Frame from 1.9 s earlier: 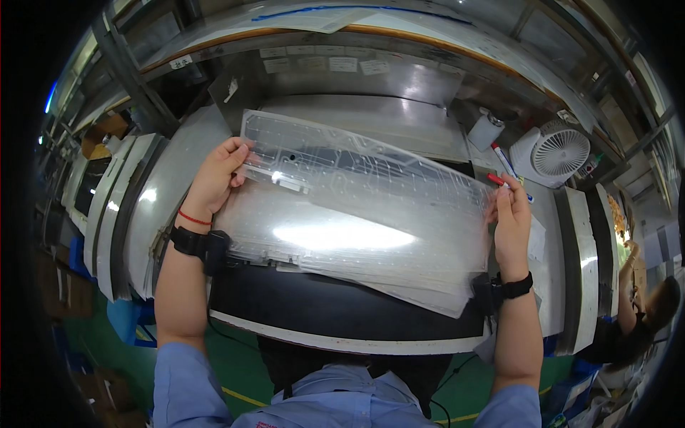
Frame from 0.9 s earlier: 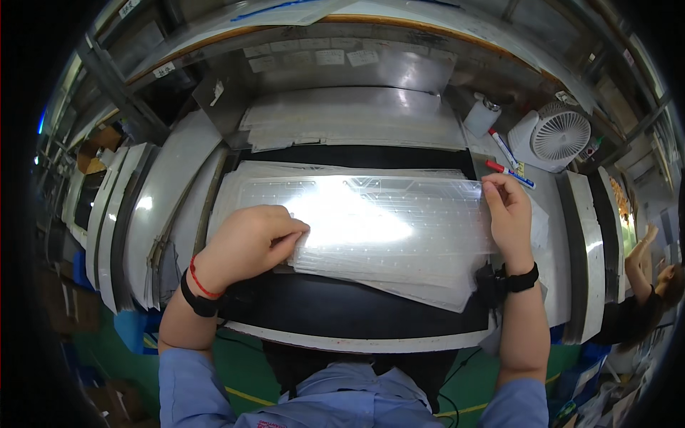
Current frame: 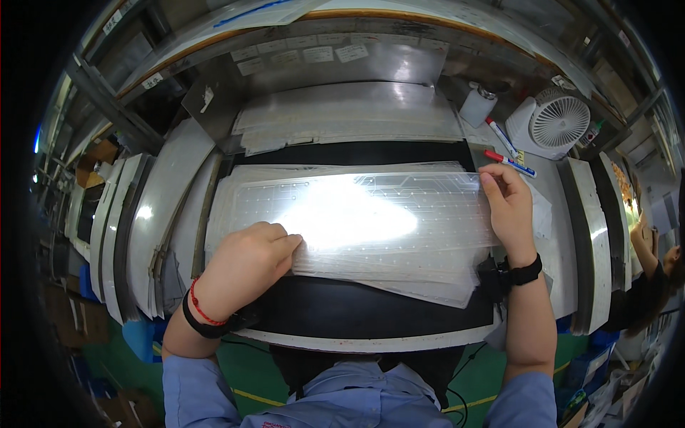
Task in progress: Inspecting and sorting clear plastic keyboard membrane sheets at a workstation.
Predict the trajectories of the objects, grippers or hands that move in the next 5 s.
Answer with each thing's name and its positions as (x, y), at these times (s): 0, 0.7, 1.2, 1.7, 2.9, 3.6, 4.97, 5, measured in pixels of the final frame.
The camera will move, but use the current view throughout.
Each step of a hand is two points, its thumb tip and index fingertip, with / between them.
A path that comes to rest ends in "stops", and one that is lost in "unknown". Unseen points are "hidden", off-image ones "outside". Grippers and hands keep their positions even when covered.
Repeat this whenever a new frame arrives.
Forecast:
clear keyboard membrane sheet: (361, 213) (361, 212) (361, 212) (359, 212) (360, 173) (344, 117) stops
clear keyboard membrane sheet: hidden hidden hidden hidden hidden (343, 224) (354, 209) (355, 207)
left hand: (288, 253)/(295, 242) (287, 255)/(296, 244) (289, 247)/(297, 236) (268, 194)/(259, 183) (233, 156)/(243, 155) (217, 147)/(227, 139) (249, 174)/(249, 152) (247, 172)/(246, 150)

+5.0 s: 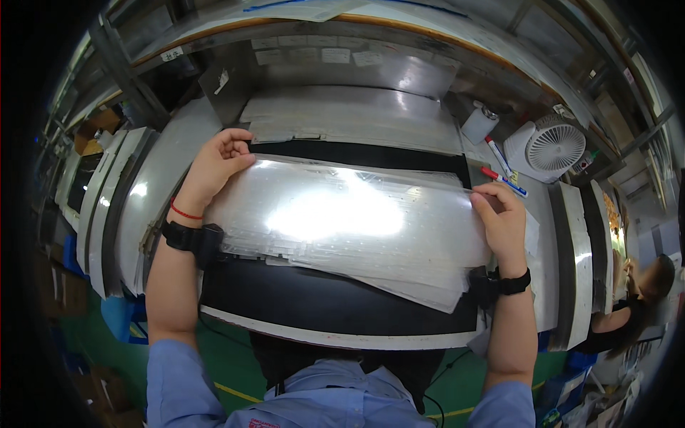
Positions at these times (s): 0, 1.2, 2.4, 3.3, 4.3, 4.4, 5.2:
clear keyboard membrane sheet: (353, 207) (362, 157) (370, 149) (353, 205) (341, 238) (343, 240) (336, 254)
left hand: (253, 159)/(255, 137) (228, 129)/(236, 130) (223, 129)/(230, 128) (239, 148)/(245, 148) (246, 150)/(256, 161) (250, 154)/(259, 166) (260, 165)/(263, 174)
right hand: (476, 197)/(479, 191) (489, 185)/(483, 187) (509, 184)/(500, 187) (503, 211)/(491, 214) (514, 225)/(512, 220) (477, 242)/(476, 235) (402, 273)/(392, 260)

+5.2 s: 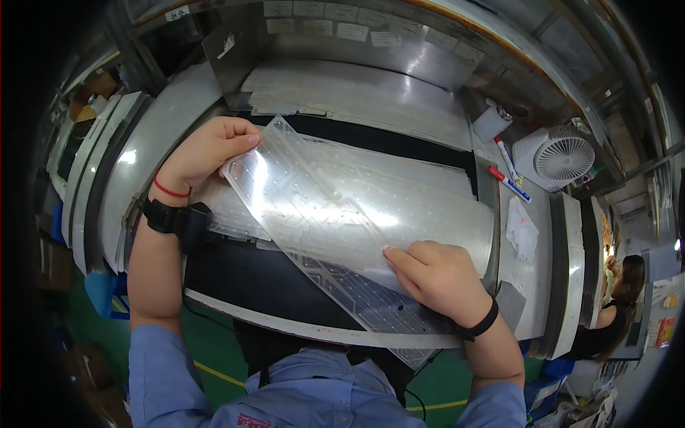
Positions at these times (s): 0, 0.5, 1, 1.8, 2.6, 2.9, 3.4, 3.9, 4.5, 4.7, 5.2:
clear keyboard membrane sheet: (332, 241) (332, 241) (332, 242) (331, 241) (354, 162) (356, 150) (357, 160) (363, 174) (375, 167) stops
right hand: (402, 268)/(394, 254) (402, 274)/(391, 258) (408, 277)/(393, 255) (390, 272)/(385, 251) (484, 194)/(486, 184) (472, 199)/(473, 193) (471, 198)/(471, 194) (503, 200)/(504, 189) (504, 190)/(501, 181) stops

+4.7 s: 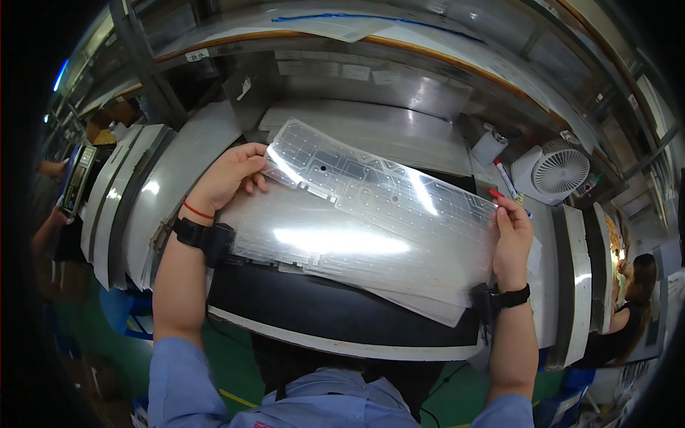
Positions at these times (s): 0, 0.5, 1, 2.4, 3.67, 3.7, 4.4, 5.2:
clear keyboard membrane sheet: (383, 196) (381, 195) (370, 135) stops
clear keyboard membrane sheet: hidden hidden (359, 235) (363, 225) (356, 235) (356, 235) (360, 231) (376, 198)
left hand: (266, 156)/(274, 160) (262, 153)/(265, 155) (246, 136)/(256, 131) (273, 174)/(280, 152) (289, 194)/(290, 197) (290, 193)/(290, 196) (293, 191)/(291, 192) (259, 159)/(265, 161)
right hand: (501, 208)/(498, 200) (500, 205)/(495, 197) (475, 226)/(474, 219) (477, 222)/(478, 217) (461, 229)/(462, 223) (461, 229)/(462, 223) (461, 227)/(461, 221) (485, 213)/(486, 205)

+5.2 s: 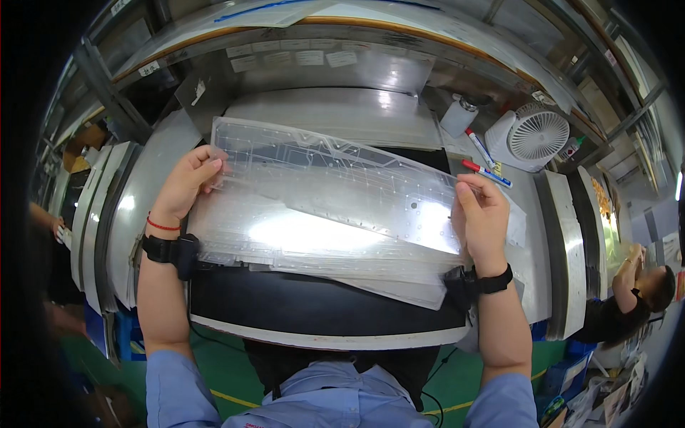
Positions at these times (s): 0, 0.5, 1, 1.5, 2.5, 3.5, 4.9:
clear keyboard membrane sheet: (337, 184) (318, 221) (320, 222) (320, 222) (319, 222) (320, 223) (331, 231)
left hand: (218, 161)/(225, 161) (219, 160)/(221, 163) (222, 160)/(222, 163) (222, 160)/(221, 162) (221, 161)/(223, 162) (221, 161)/(222, 163) (212, 147)/(224, 143)
right hand: (458, 187)/(459, 178) (407, 244)/(408, 233) (409, 233)/(404, 223) (409, 232)/(403, 223) (409, 233)/(403, 222) (394, 243)/(393, 215) (405, 236)/(405, 220)

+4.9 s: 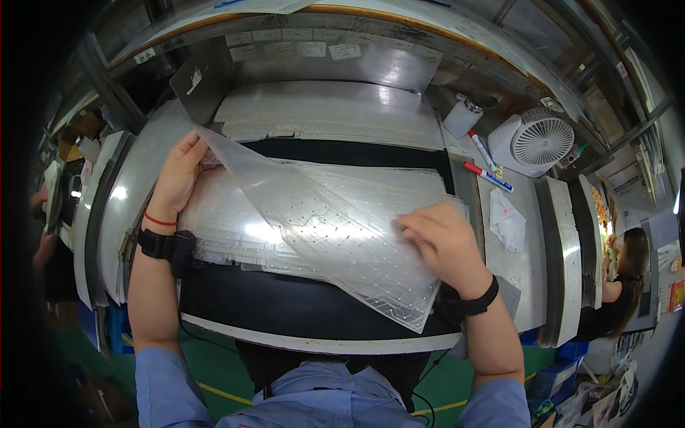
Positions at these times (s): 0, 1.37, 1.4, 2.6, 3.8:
clear keyboard membrane sheet: (326, 230) (332, 185) (333, 169) (322, 107) (322, 107)
right hand: (404, 239)/(405, 222) (481, 183)/(479, 176) (484, 182)/(481, 174) (459, 195)/(458, 184) (465, 187)/(464, 178)

